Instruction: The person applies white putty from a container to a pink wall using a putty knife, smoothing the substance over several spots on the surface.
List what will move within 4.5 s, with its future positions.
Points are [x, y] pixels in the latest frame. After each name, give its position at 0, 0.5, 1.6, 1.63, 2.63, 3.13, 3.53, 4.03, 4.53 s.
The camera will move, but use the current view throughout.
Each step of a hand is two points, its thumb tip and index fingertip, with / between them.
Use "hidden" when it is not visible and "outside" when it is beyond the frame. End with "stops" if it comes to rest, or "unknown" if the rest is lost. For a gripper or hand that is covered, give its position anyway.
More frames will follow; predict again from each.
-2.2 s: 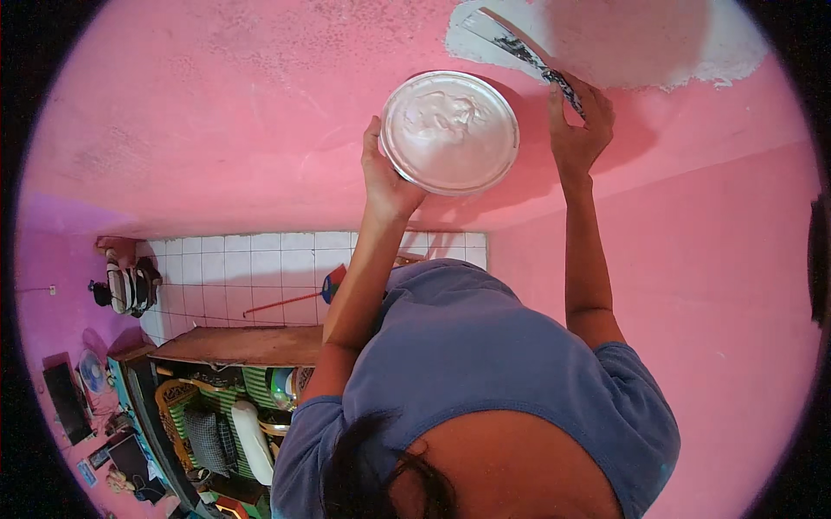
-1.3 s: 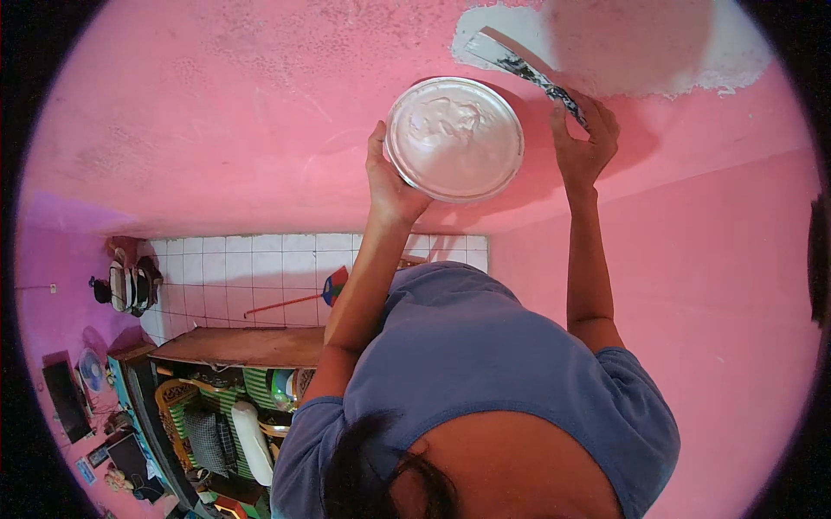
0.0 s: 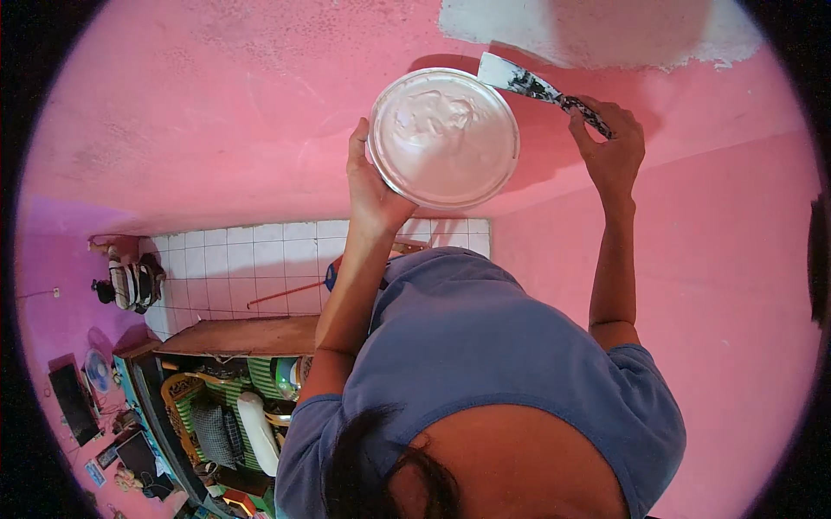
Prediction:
black-handled putty knife: [541, 91] [548, 92] [545, 101] [550, 101] [552, 97] [559, 75] [540, 100] [507, 133] [511, 111]
right hand: [576, 111]/[579, 99] [585, 108]/[589, 97] [586, 125]/[589, 109] [588, 124]/[592, 108] [594, 110]/[592, 95] [601, 93]/[598, 73] [582, 88]/[577, 82] [547, 137]/[539, 124] [556, 133]/[538, 112]

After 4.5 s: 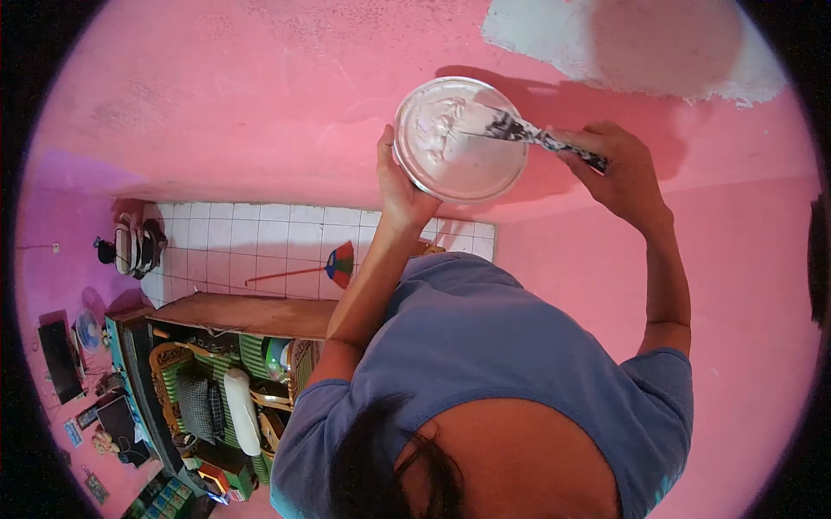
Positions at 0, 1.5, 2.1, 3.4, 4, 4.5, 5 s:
black-handled putty knife: [525, 132] [539, 134] [540, 134] [559, 138] [538, 149] [558, 141] [624, 53]
right hand: [564, 157]/[549, 135] [593, 152]/[581, 132] [596, 154]/[582, 140] [585, 170]/[589, 147] [567, 176]/[571, 152] [588, 173]/[593, 154] [637, 52]/[640, 41]

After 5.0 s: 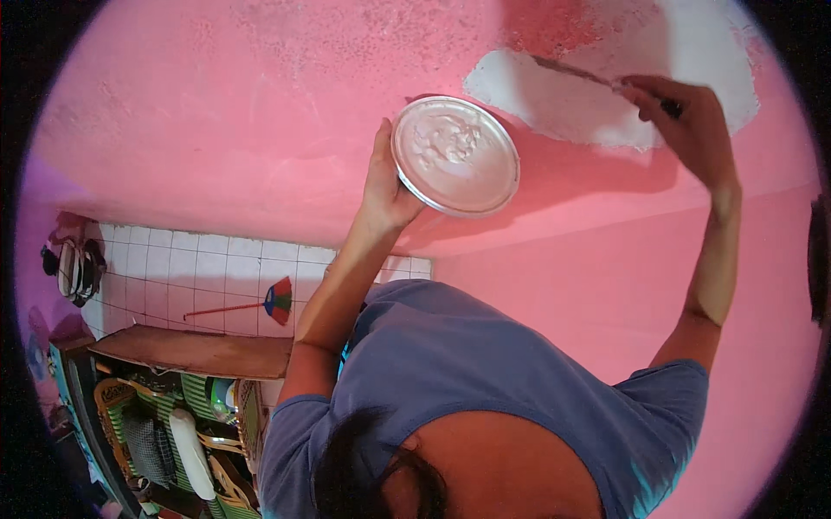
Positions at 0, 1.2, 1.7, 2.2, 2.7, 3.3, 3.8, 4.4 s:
black-handled putty knife: [600, 80] [553, 41] [569, 11] [551, 23] [532, 39] [532, 35] [563, 25] [569, 26]
right hand: [613, 80]/[612, 71] [602, 25]/[625, 33] outside/[611, 3] [590, 1]/[603, 10] [580, 20]/[585, 25] [580, 15]/[602, 19] [615, 5]/[635, 7] [613, 3]/[625, 4]

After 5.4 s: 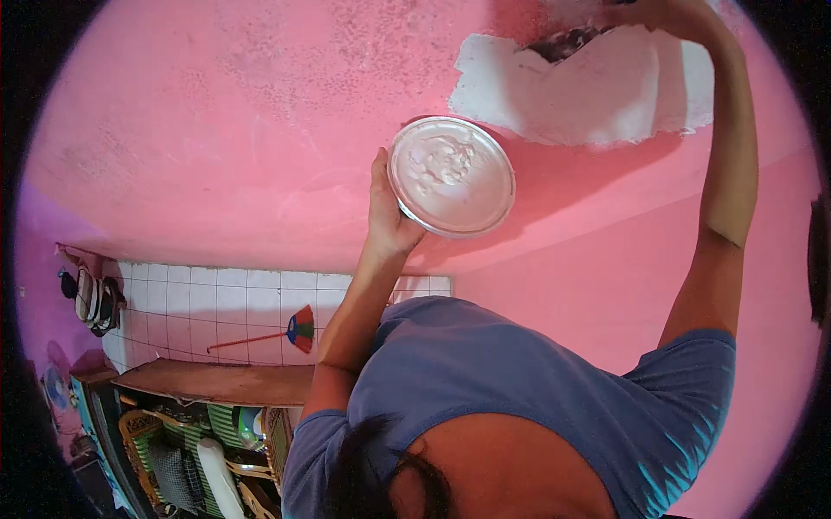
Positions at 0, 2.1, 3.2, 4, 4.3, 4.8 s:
black-handled putty knife: [574, 39] [601, 17] [554, 23] [554, 22] [540, 42] [533, 29]
right hand: [622, 18]/[628, 10] outside outside outside [569, 14]/[595, 7] outside

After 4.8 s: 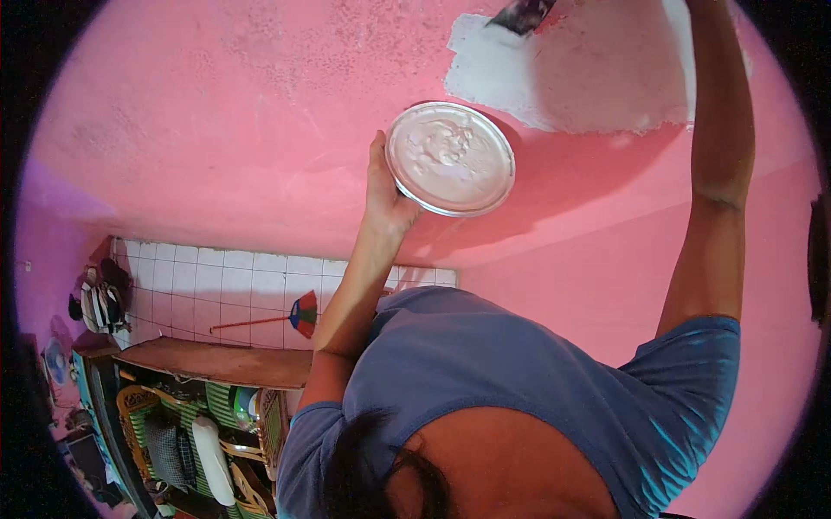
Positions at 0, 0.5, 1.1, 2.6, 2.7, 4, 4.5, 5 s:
black-handled putty knife: [528, 12] [509, 2] [492, 6] [489, 34] [498, 24] [509, 75] [513, 55] [513, 63]
right hand: outside outside outside [514, 1]/outside outside [538, 57]/[557, 43] [545, 45]/[568, 30] [546, 53]/[564, 33]

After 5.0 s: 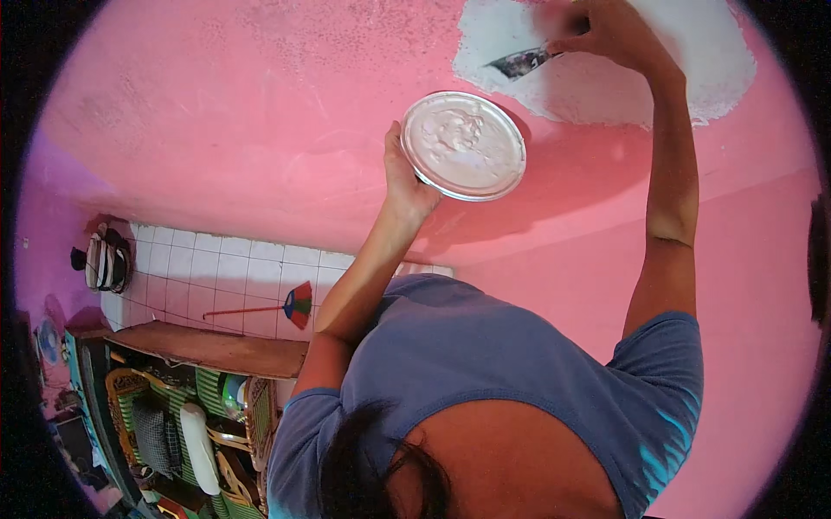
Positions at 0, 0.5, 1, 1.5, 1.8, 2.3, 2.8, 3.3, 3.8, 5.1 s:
black-handled putty knife: [531, 60] [533, 74] [541, 77] [521, 78] [520, 57] [498, 58] [536, 87] [546, 151] [542, 153] [534, 170]
right hand: [563, 52]/[582, 36] [560, 61]/[578, 48] [569, 66]/[586, 50] [548, 65]/[562, 49] [546, 47]/[561, 30] [524, 40]/[539, 22] [576, 91]/[572, 78] [577, 166]/[574, 149] [576, 172]/[571, 162] [576, 172]/[564, 175]

